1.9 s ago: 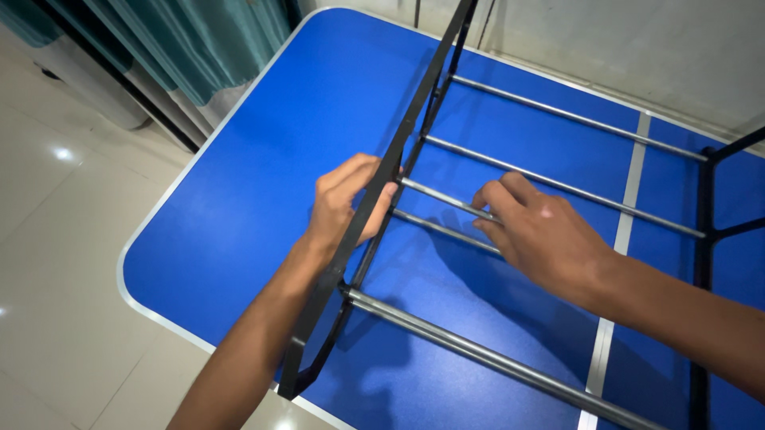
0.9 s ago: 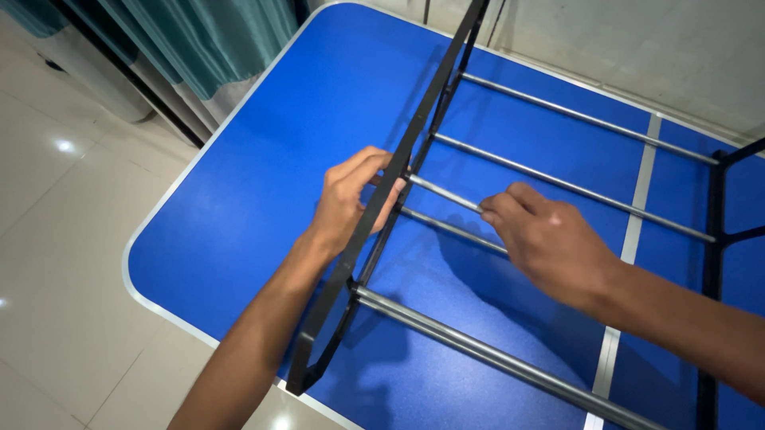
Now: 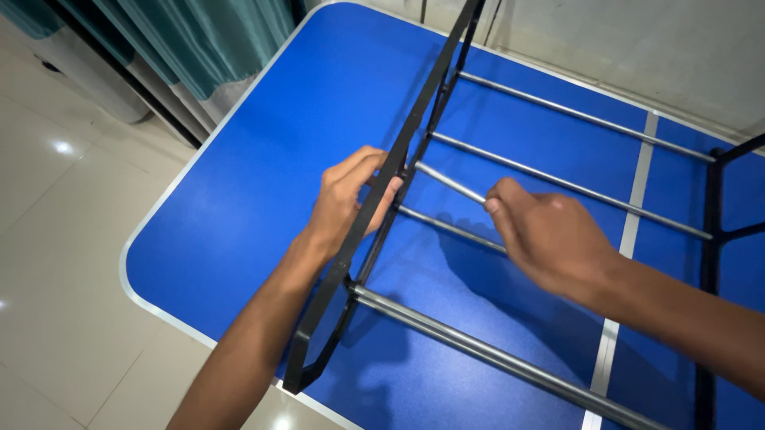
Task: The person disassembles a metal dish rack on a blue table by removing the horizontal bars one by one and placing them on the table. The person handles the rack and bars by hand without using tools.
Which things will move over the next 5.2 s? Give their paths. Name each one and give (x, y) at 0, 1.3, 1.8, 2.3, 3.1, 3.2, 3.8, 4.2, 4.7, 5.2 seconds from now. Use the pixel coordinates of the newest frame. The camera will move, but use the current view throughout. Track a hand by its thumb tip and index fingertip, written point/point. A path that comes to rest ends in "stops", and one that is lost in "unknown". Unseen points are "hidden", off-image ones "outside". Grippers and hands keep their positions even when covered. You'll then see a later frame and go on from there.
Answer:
black metal dish rack: (552, 227) (566, 214) stops
silver metal bar: (544, 232) outside outside outside outside outside outside outside hidden hidden
left hand: (397, 177)/(398, 162) outside outside outside outside outside outside outside outside (753, 254)/(751, 229)
right hand: (492, 207)/(501, 211) outside outside outside outside outside outside outside outside outside

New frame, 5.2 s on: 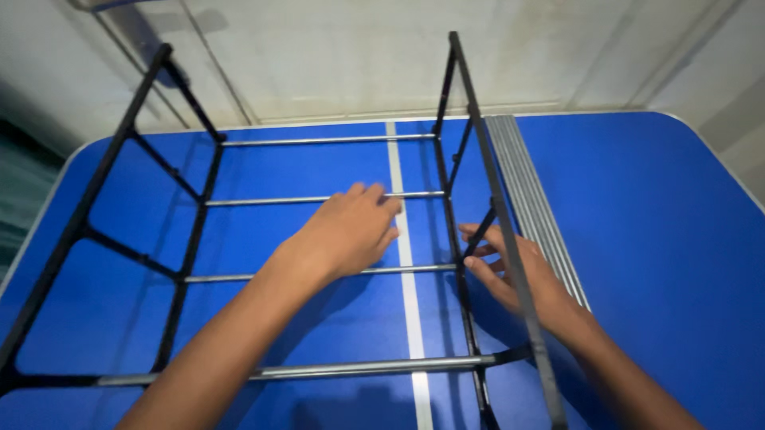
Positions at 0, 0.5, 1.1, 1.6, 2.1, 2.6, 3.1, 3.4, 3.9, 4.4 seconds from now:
silver metal bar: (299, 371) (299, 371) (299, 371) (299, 371) (299, 329) (319, 333) (318, 327) (319, 329) (320, 333) (317, 339)
left hand: (394, 233)/(392, 212) (349, 271)/(361, 258) (356, 245)/(365, 243) (355, 245)/(363, 243) (486, 319)/(480, 288) (492, 331)/(485, 314) (494, 324)/(489, 305) (496, 328)/(489, 306) (494, 339)/(487, 319) (476, 348)/(468, 314)
right hand: (469, 261)/(460, 224) (466, 249)/(462, 237) (469, 234)/(466, 222) (465, 229)/(463, 209) (503, 259)/(492, 254) (515, 311)/(522, 294) (519, 298)/(521, 289) (515, 299)/(519, 290) (516, 299)/(522, 289) (546, 296)/(536, 282)

